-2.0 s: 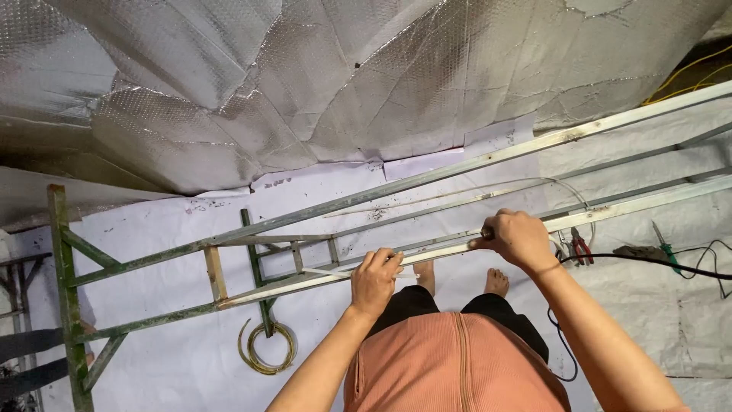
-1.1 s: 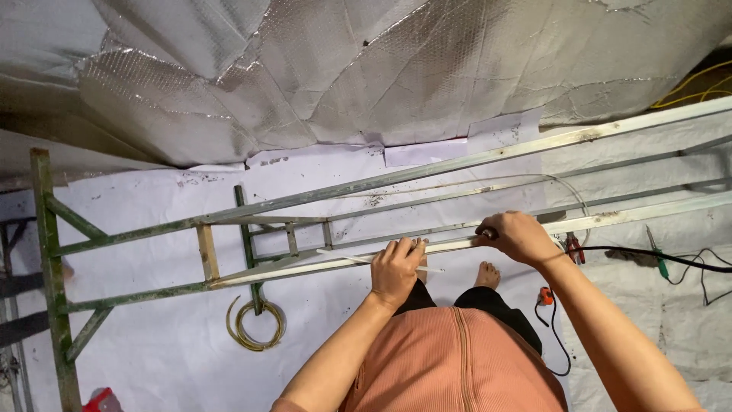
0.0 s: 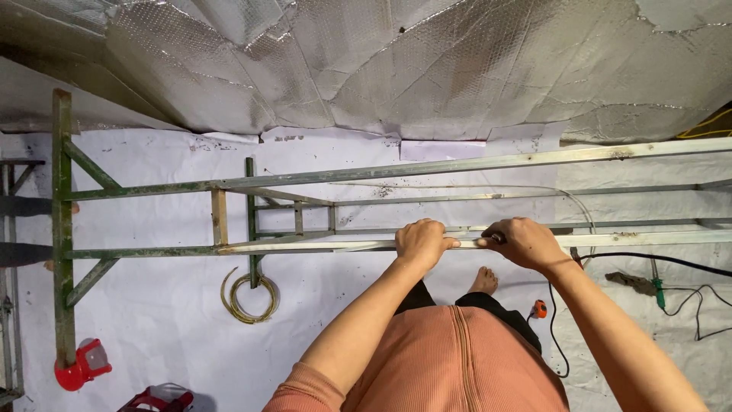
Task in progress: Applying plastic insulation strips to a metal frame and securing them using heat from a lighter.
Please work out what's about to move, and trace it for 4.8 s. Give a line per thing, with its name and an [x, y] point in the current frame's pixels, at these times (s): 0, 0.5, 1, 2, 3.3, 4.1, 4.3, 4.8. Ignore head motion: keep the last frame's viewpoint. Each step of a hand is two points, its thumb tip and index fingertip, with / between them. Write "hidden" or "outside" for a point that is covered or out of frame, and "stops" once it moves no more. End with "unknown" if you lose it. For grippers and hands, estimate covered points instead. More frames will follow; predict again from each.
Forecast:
small brown lighter: [498, 237] [472, 238] [434, 238] [356, 253] [358, 255] [351, 259] [349, 259] [314, 271]
translucent glue stick: [400, 246] [370, 253] [371, 255] [220, 269] [216, 263] [228, 259] stops
long white plastic strip: [467, 243] [454, 247] [436, 244] [435, 252] [434, 254] [433, 253] [429, 253] [425, 250]
left hand: [453, 245]/[442, 237] [411, 255]/[414, 245] [393, 250]/[399, 244] [251, 265]/[253, 257] [250, 263]/[251, 250] [253, 259]/[255, 249] [248, 253]/[245, 241] [246, 259]/[252, 250]
right hand: [481, 243]/[486, 238] [458, 247]/[467, 245] [420, 246]/[434, 244] [350, 257]/[351, 252] [353, 259]/[355, 253] [347, 259]/[350, 243] [345, 258]/[345, 237] [307, 285]/[311, 267]

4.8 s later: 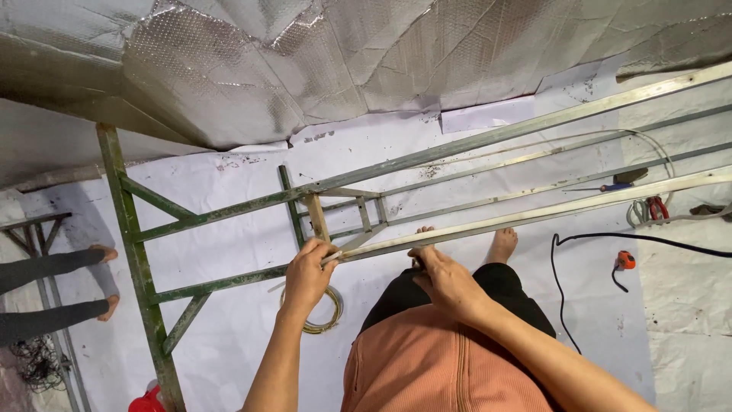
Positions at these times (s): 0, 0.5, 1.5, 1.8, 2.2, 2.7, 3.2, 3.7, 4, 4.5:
small brown lighter: [419, 262] [400, 287] [359, 289] [360, 267] [347, 260] [348, 254] [341, 267] stops
translucent glue stick: [311, 268] [318, 274] [246, 238] [280, 249] [289, 247] [303, 240] [309, 240] [309, 230] stops
long white plastic strip: [522, 215] [521, 214] [486, 222] [486, 222] [486, 222] [481, 217] [479, 217] [480, 214] stops
left hand: [336, 265]/[339, 254] [340, 265]/[340, 253] [255, 230]/[263, 219] [293, 253]/[300, 247] [297, 253]/[304, 247] [318, 249]/[316, 243] [320, 245]/[316, 244] [322, 238]/[320, 235] stops
right hand: [415, 279]/[415, 258] [383, 264]/[395, 291] [360, 254]/[352, 277] [344, 252]/[357, 274] [351, 250]/[361, 270] [353, 245]/[350, 267] [349, 250]/[336, 265] stops

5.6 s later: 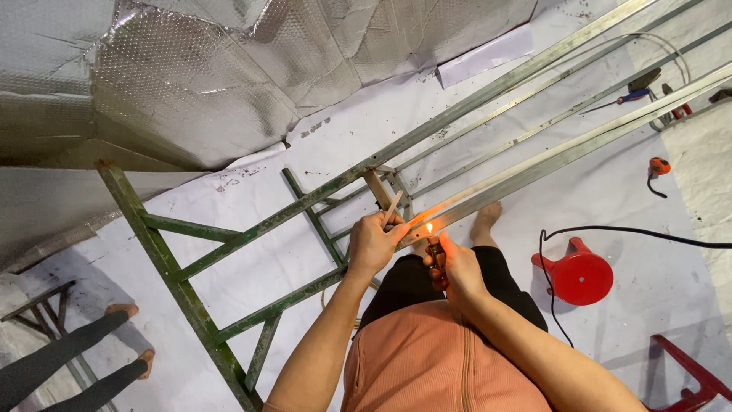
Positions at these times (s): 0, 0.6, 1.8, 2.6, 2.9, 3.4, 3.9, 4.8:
small brown lighter: [436, 255] [468, 245] [445, 218] [462, 218] [464, 219] [485, 213] [465, 226] [597, 183]
translucent glue stick: [384, 221] [391, 230] [402, 228] [421, 218] [419, 218] [416, 215] [412, 214] [505, 222]
long white plastic strip: [552, 152] [551, 154] [560, 149] [566, 154] [567, 155] [564, 150] [567, 147] [579, 152]
left hand: [403, 228]/[403, 230] [407, 236]/[405, 241] [410, 235]/[404, 226] [430, 228]/[424, 220] [431, 230]/[426, 232] [432, 227]/[419, 216] [431, 224]/[420, 220] [533, 212]/[533, 174]
right hand: [443, 228]/[429, 248] [436, 243]/[459, 222] [437, 224]/[438, 206] [443, 220]/[448, 204] [444, 221]/[446, 206] [470, 216]/[469, 191] [451, 222]/[448, 205] [573, 189]/[578, 171]

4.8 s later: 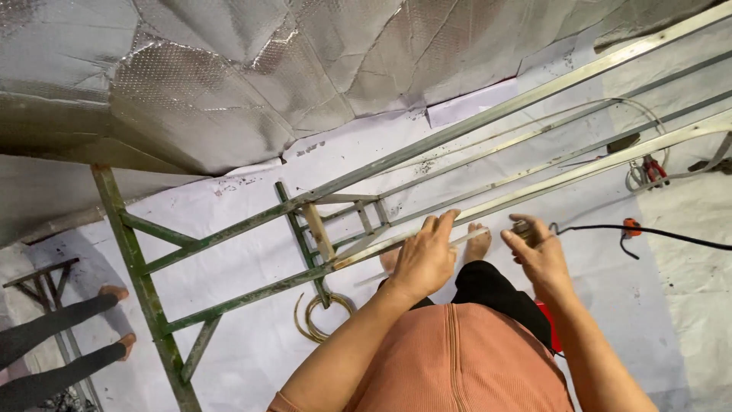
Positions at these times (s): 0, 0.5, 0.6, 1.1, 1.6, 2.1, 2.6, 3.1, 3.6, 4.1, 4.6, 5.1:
small brown lighter: [524, 231] [537, 251] [538, 248] [532, 217] [530, 210] [534, 226] [520, 237] [518, 235] [515, 230] [512, 235] [512, 236] [516, 244]
translucent glue stick: [426, 254] [463, 267] [460, 259] [439, 242] stops
long white plastic strip: [503, 200] [513, 196] [513, 196] [521, 194] [522, 193] [521, 193] [527, 199] [522, 202] [527, 201] [527, 201] [528, 201] [522, 201]
left hand: [450, 249]/[456, 214] [496, 246]/[496, 227] [493, 238]/[492, 221] [474, 229]/[470, 213] [473, 223]/[475, 215] [480, 222]/[479, 208] [481, 222]/[482, 214] [477, 227]/[481, 215] [481, 223]/[486, 216] [480, 225]/[485, 213] [480, 225]/[484, 213] [476, 227]/[479, 218]
right hand: [501, 234]/[511, 217] [540, 220]/[520, 235] [534, 222]/[523, 231] [523, 212]/[524, 192] [521, 202]/[528, 197] [527, 219]/[521, 212] [520, 206]/[508, 231] [524, 208]/[508, 231] [520, 212]/[506, 227] [519, 213]/[502, 228] [519, 214]/[502, 228] [511, 246]/[506, 207]

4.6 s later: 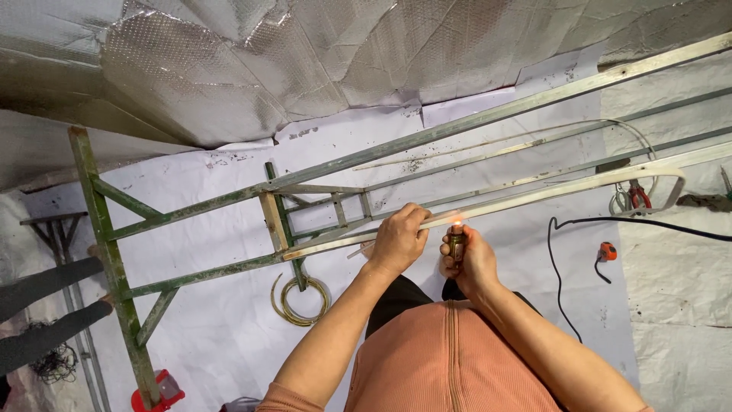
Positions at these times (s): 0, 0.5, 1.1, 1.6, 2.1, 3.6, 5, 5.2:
small brown lighter: [456, 244] [459, 253] [465, 254] [470, 267] hidden [478, 255] stops
translucent glue stick: [388, 238] [387, 237] [385, 237] [388, 234] [416, 245] [405, 271] stops
left hand: [424, 229]/[429, 218] [422, 231]/[425, 223] [422, 231]/[424, 223] [426, 226]/[423, 214] [428, 240]/[429, 224] [442, 257]/[444, 254] stops
right hand: [466, 224]/[448, 235] [456, 254]/[453, 215] [465, 259]/[462, 211] [455, 275]/[450, 247] outside/[493, 407] [481, 234]/[472, 254] [481, 239]/[473, 254] [479, 240]/[470, 254]

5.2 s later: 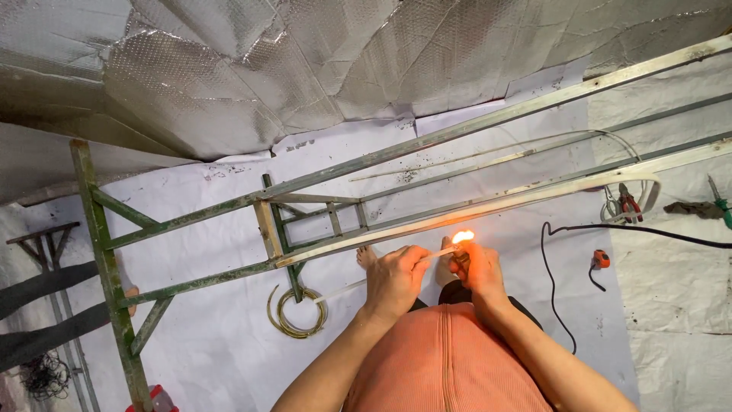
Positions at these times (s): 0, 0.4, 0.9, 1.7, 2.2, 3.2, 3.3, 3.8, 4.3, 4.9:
small brown lighter: [461, 261] [461, 262] [461, 261] [460, 262] [459, 260] [451, 209] stops
translucent glue stick: [387, 274] [387, 275] [386, 277] [385, 274] [383, 274] [355, 251] [355, 249] [358, 247] [375, 250] [393, 229]
left hand: [427, 262]/[428, 259] [428, 262]/[429, 259] [425, 264]/[429, 264] [427, 259]/[428, 259] [426, 262]/[426, 259] [407, 234]/[409, 234] [406, 234]/[408, 234] [407, 240]/[409, 238] [393, 248]/[389, 247] [418, 233]/[410, 231]
right hand: [463, 246]/[455, 260] [459, 244]/[454, 263] [462, 242]/[456, 261] [458, 242]/[452, 261] [458, 243]/[452, 259] [450, 217]/[454, 207] [449, 219]/[452, 208] [445, 222]/[449, 210] stops

